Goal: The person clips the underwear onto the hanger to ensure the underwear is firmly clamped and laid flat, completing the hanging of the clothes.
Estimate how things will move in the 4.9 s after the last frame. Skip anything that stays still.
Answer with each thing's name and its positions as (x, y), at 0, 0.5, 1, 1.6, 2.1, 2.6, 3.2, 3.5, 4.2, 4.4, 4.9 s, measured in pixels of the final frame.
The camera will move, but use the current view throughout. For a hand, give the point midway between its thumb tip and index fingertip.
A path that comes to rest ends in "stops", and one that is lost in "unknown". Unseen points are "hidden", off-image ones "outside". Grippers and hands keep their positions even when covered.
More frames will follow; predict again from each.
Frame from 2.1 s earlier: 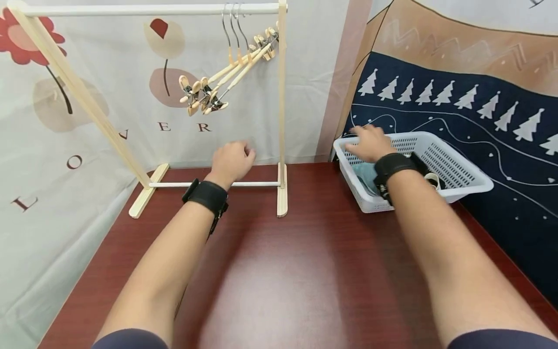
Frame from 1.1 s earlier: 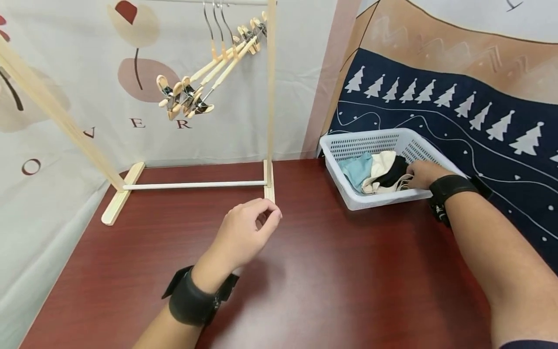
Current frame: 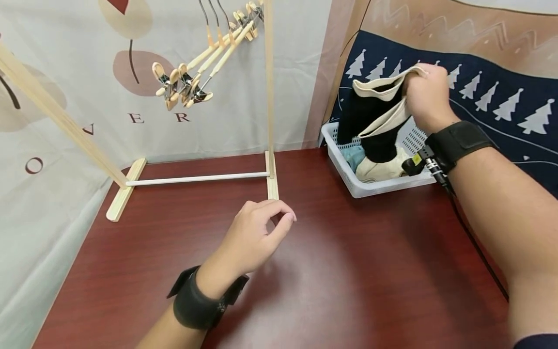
black boxer briefs with cream waistband: (377, 114) (298, 186) (287, 226) (286, 227) (293, 222) (291, 214) (300, 248) (291, 288) (284, 264) stops
left hand: (294, 222) (275, 183) (281, 199) (263, 189) (251, 183) (233, 173) (225, 208) (230, 231) (232, 224) (229, 226) (213, 202)
right hand: (416, 81) (321, 147) (301, 194) (294, 209) (303, 209) (326, 198) (344, 213) (338, 233) (319, 215) (321, 214) (328, 216)

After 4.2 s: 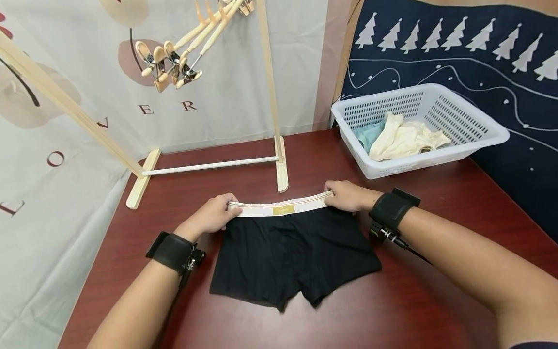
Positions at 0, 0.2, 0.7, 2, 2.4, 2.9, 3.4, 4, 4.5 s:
wooden clip hanger: (199, 28) (199, 28) (199, 28) (191, 18) (146, 8) (116, 92) (202, 181) (280, 206) (287, 193)
left hand: (241, 211) (238, 214) (220, 189) (185, 37) (142, 31) (96, 131) (180, 206) (251, 225) (253, 200)
right hand: (329, 200) (332, 199) (339, 201) (339, 204) (340, 203) (341, 205) (342, 217) (329, 176) (337, 182)

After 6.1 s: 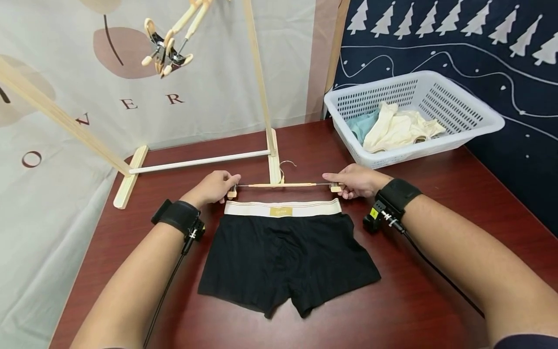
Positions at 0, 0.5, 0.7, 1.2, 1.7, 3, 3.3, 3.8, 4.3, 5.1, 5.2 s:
black boxer briefs with cream waistband: (285, 256) (285, 256) (285, 256) (295, 256) (296, 256) (295, 255) (295, 255) stops
left hand: (237, 183) (236, 182) (241, 177) (321, 208) (323, 210) (327, 203) (327, 203) (326, 200) (327, 201) (325, 196) (326, 196)

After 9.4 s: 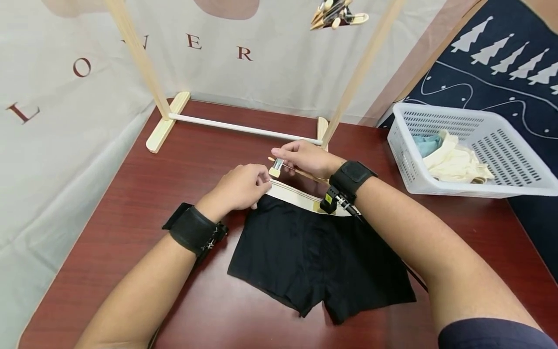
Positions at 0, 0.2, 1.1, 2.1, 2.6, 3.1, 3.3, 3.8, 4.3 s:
black boxer briefs with cream waistband: (316, 252) (315, 251) (312, 247) (307, 249) (309, 251) (309, 251) (312, 254) (277, 230) (138, 66)
wooden clip hanger: (312, 177) (311, 176) (312, 181) (315, 192) (315, 192) (315, 192) (317, 194) (277, 167) outside
left hand: (272, 186) (270, 185) (267, 180) (254, 187) (253, 189) (287, 180) (297, 193) (255, 170) outside
right hand: (279, 159) (279, 162) (279, 165) (354, 83) (358, 52) (361, 55) stops

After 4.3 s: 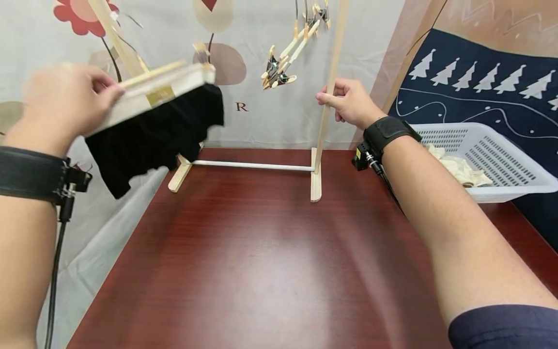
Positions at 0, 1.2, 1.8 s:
black boxer briefs with cream waistband: (159, 128) (178, 100) (156, 106)
wooden clip hanger: (148, 75) (142, 42) (137, 42)
left hand: (117, 90) (153, 63) (311, 195)

